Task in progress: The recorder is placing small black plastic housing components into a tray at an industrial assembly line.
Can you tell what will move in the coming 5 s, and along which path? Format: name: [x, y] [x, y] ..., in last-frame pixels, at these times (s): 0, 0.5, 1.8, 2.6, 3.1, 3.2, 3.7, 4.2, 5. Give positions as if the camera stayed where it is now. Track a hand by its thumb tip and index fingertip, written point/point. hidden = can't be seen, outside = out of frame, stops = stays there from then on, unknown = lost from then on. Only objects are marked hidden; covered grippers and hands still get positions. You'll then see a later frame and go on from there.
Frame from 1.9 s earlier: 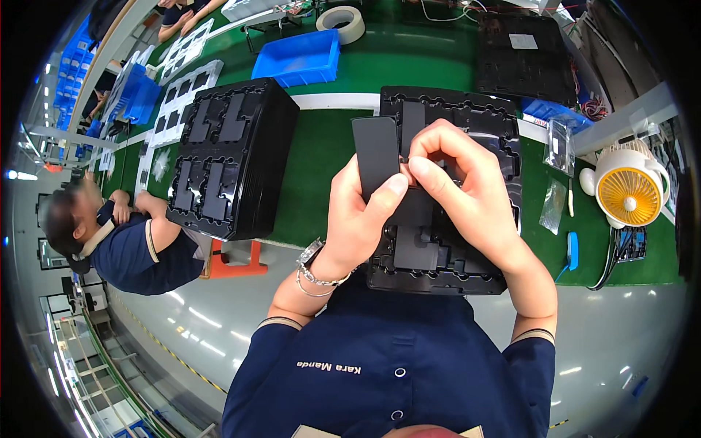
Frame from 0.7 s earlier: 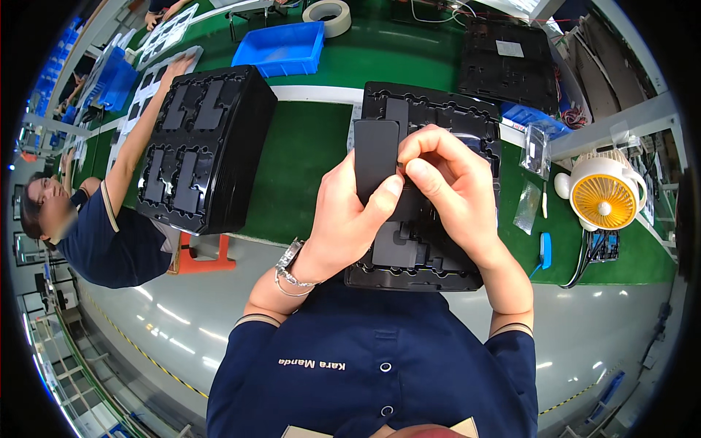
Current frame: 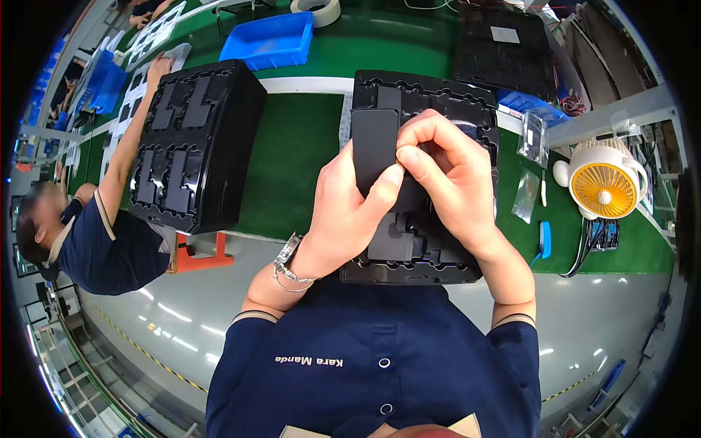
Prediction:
black L-shaped housing part: [377, 157] [374, 179] [458, 130] stops
black L-shaped housing part: [389, 240] hidden [385, 204] [372, 180] [377, 181] [381, 183] [381, 185] [374, 215] [393, 250]
left hand: [397, 171]/[395, 151] [379, 148]/[388, 197] [383, 210]/[372, 177] [388, 194]/[391, 179] [393, 197]/[392, 176] [395, 198]/[395, 177] [399, 198]/[398, 174] [393, 192]/[403, 232] [407, 228]/[410, 186]
right hand: [400, 151]/[401, 149] [408, 137]/[415, 140] [397, 205]/[408, 187] [399, 183]/[402, 181] [403, 181]/[401, 178] [404, 181]/[404, 179] [403, 183]/[405, 183] [410, 177]/[421, 172] [450, 199]/[467, 188]

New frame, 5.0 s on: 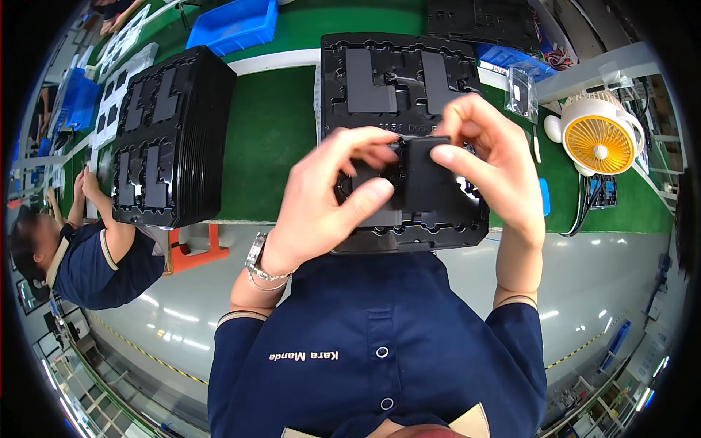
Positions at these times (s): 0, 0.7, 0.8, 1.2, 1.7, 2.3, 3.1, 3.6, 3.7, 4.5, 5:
black plastic tray: [402, 136] [402, 136] [402, 136] [402, 136] [402, 136] [402, 136] [367, 122] [148, 137] [151, 135] [164, 135] [148, 135]
black L-shaped housing part: [437, 85] [437, 85] [437, 85] [437, 85] [437, 85] [437, 85] [423, 60] [159, 98] [160, 94] [175, 93] [162, 98]
black L-shaped housing part: [378, 216] [378, 216] [378, 216] [378, 216] hidden hidden [300, 186] [126, 193] [129, 187] [132, 182] [122, 183]
black L-shaped housing part: [427, 178] [362, 140] [365, 142] [371, 147] [377, 158] [399, 171] [417, 195] [163, 172] [163, 170] [167, 176] [151, 182]
black L-shaped housing part: hidden hidden hidden hidden hidden hidden hidden [359, 88] [359, 88] [373, 83] [291, 149]
left hand: [390, 190]/[389, 145] [381, 151]/[382, 140] [385, 153]/[381, 139] [389, 161]/[386, 139] [376, 145]/[392, 151] [377, 171]/[373, 153] [263, 162]/[247, 112] [111, 190]/[109, 178] [114, 179]/[105, 172] [118, 170]/[114, 165] [277, 165]/[277, 132]
right hand: [435, 154]/[452, 141] [389, 139]/[395, 137] [392, 142]/[397, 135] [393, 137]/[393, 141] [410, 121]/[397, 107] [426, 131]/[408, 105] [522, 134]/[514, 125] [417, 94]/[409, 88] [397, 85]/[390, 75] [376, 49]/[389, 46] [311, 99]/[306, 85]

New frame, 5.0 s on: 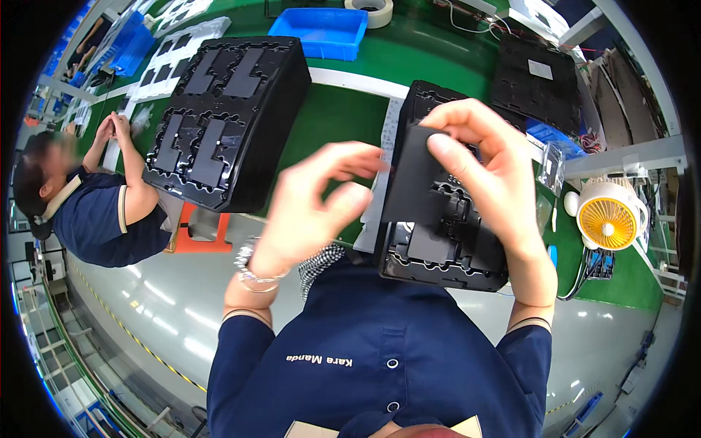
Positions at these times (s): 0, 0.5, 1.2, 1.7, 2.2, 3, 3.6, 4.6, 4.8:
black L-shaped housing part: [414, 178] [414, 167] [425, 168] [431, 167] [427, 170] [424, 131] [450, 134] stops
black L-shaped housing part: [504, 146] [504, 146] [504, 146] [504, 146] [504, 146] [495, 154] [473, 156] [457, 157] [458, 158]
left hand: [373, 184]/[375, 154] [428, 182]/[428, 176] [435, 185]/[431, 161] [439, 184]/[435, 161] [437, 182]/[437, 170] [419, 139]/[416, 100] [475, 174]/[467, 159] [462, 173]/[457, 155] [466, 174]/[460, 152]
right hand: [435, 142]/[428, 127] [438, 175]/[439, 178] [444, 180]/[446, 173] [447, 173]/[450, 173] [453, 166]/[449, 159] [504, 129]/[509, 125] [483, 136]/[487, 126] [471, 157]/[466, 154] [468, 161]/[467, 160]

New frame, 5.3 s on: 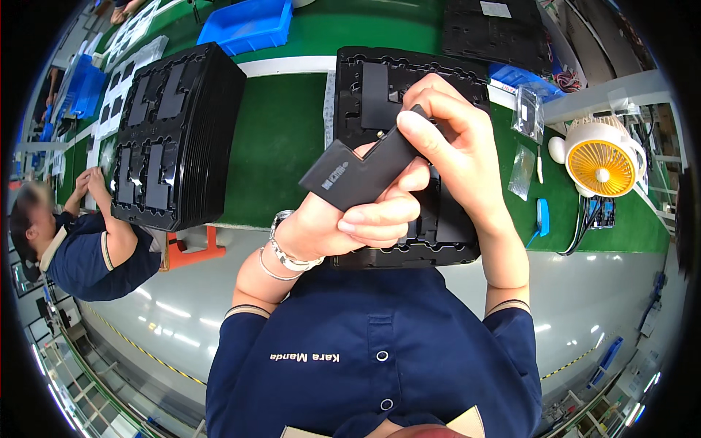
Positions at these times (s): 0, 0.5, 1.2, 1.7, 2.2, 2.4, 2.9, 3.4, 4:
black L-shaped housing part: [367, 168] [474, 91] [451, 108] stops
black L-shaped housing part: [379, 219] [379, 219] [388, 211] [347, 163] [363, 163] [367, 162] [381, 183] [380, 211] [386, 235]
left hand: [390, 137]/[396, 187] [371, 197]/[370, 174] [380, 221]/[369, 152] [368, 171]/[342, 108] [385, 177]/[352, 117] [390, 176]/[356, 118] [390, 175]/[375, 113] [384, 186]/[384, 138] [398, 204]/[394, 156]
right hand: [397, 123]/[406, 126] [495, 58]/[486, 45] [423, 139]/[419, 132] [380, 161]/[383, 164] [390, 164]/[398, 158] [393, 164]/[399, 161] [409, 150]/[409, 141] [455, 149]/[460, 148] [453, 174]/[463, 151]

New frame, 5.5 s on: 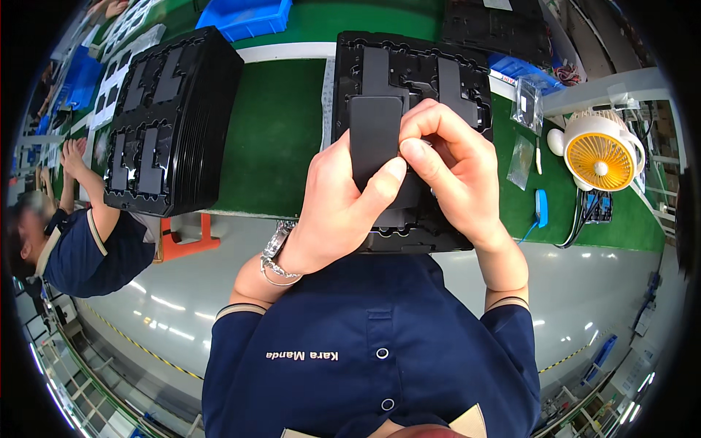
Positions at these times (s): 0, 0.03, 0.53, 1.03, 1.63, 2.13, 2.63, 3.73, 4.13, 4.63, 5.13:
black plastic tray: [411, 139] [411, 139] [411, 139] [411, 139] [414, 127] [314, 89] [150, 124] [146, 115] stops
black L-shaped housing part: [377, 76] [377, 76] [377, 76] [377, 76] [389, 68] [225, 50] [125, 104] [129, 88] stops
black L-shaped housing part: [452, 89] [452, 89] [452, 89] [452, 89] [465, 94] outside [166, 78] stops
black L-shaped housing part: [387, 217] [387, 217] [387, 217] [387, 217] [388, 190] [236, 189] [124, 183] [114, 165] stops
black L-shaped housing part: [376, 145] [375, 145] [369, 182] [469, 188] [465, 197] [368, 156] [176, 160] [155, 163] [145, 165] stops
black L-shaped housing part: hidden hidden hidden hidden hidden hidden [385, 85] [375, 119] [358, 151] [331, 134] [345, 138]
left hand: [397, 163]/[395, 142] [397, 162]/[395, 142] [385, 144]/[399, 200] [337, 169]/[325, 132] [368, 191]/[330, 113] [210, 187]/[198, 126] [103, 186]/[109, 161] [159, 129]/[165, 113] [373, 155]/[374, 147] [349, 150]/[348, 138] [359, 151]/[350, 125]
right hand: [401, 147]/[400, 143] [401, 147]/[400, 143] [414, 128]/[410, 120] [488, 157]/[477, 139] [466, 160]/[470, 147] [518, 67]/[513, 23] [389, 59]/[403, 51] [387, 78]/[384, 63] [363, 117]/[364, 104] [357, 128]/[359, 128] [361, 135]/[367, 130]

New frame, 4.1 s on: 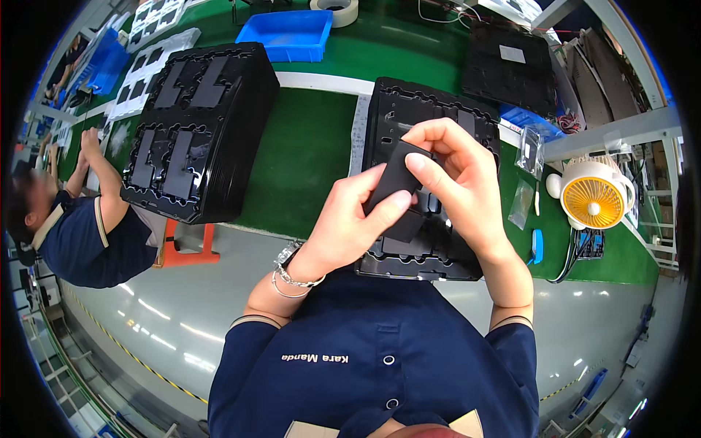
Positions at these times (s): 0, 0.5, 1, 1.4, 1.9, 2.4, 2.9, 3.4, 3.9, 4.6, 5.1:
black L-shaped housing part: [396, 188] [374, 171] [385, 176] [384, 171] [397, 190] [391, 168] [398, 126] [403, 127] [403, 127] hidden hidden
black L-shaped housing part: [468, 124] [468, 124] [468, 124] [468, 124] [468, 124] [468, 124] [468, 124] [495, 148] [421, 144] [429, 144] [431, 145]
left hand: [410, 193]/[407, 186] [390, 187]/[388, 176] [396, 188]/[389, 165] [399, 187]/[395, 165] [394, 179]/[412, 188] [372, 161]/[391, 157] [397, 135]/[380, 92] [400, 143]/[400, 110] [415, 151]/[409, 150] [423, 164]/[415, 147] [427, 167]/[420, 149]
right hand: [409, 161]/[408, 149] [401, 169]/[400, 169] [402, 175]/[405, 172] [405, 169]/[401, 170] [425, 147]/[413, 134] [476, 122]/[477, 125] [467, 121]/[474, 117] [474, 113]/[481, 107] [431, 138]/[427, 137] [431, 148]/[423, 146] [428, 150]/[426, 147]

